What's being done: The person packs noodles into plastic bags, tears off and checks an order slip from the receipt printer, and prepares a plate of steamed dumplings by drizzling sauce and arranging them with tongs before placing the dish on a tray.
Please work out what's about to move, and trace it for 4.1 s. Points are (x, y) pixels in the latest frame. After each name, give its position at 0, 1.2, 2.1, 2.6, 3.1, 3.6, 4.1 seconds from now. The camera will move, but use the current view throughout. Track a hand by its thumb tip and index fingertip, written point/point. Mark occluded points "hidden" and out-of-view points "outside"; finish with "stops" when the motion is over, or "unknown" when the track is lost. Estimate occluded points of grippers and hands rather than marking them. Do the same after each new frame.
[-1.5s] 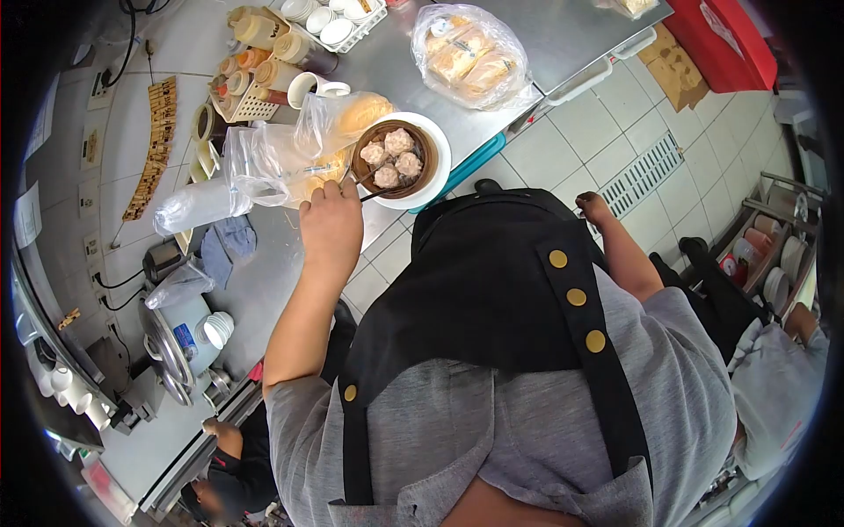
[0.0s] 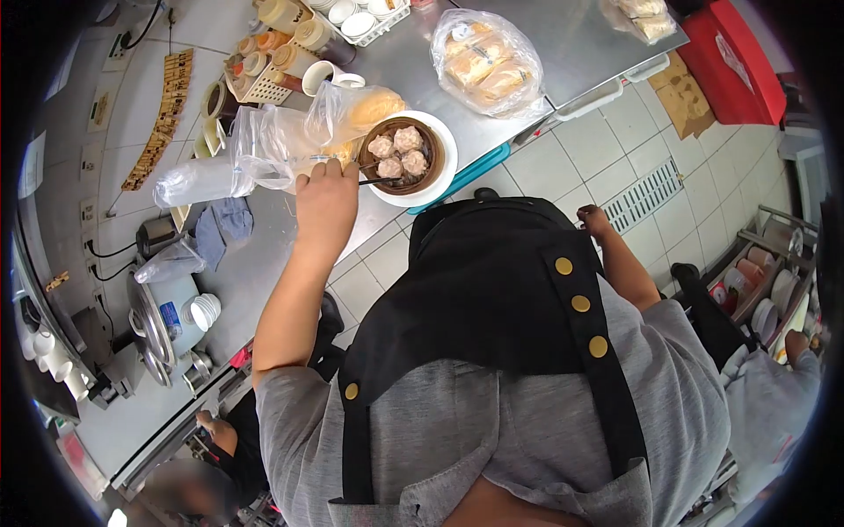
white plate with bamboo steamer of dumplings: (406, 158) (406, 158) (420, 157) (485, 12) outside outside outside
left hand: (349, 187)/(349, 175) (190, 155)/(188, 163) (167, 209)/(172, 205) (197, 232)/(189, 228) (258, 274)/(247, 281) (300, 348)/(289, 358) (147, 194)/(141, 198)
right hand: (576, 213)/(577, 211) (533, 201)/(531, 204) (463, 160)/(469, 149) (543, 34)/(542, 19) outside outside outside

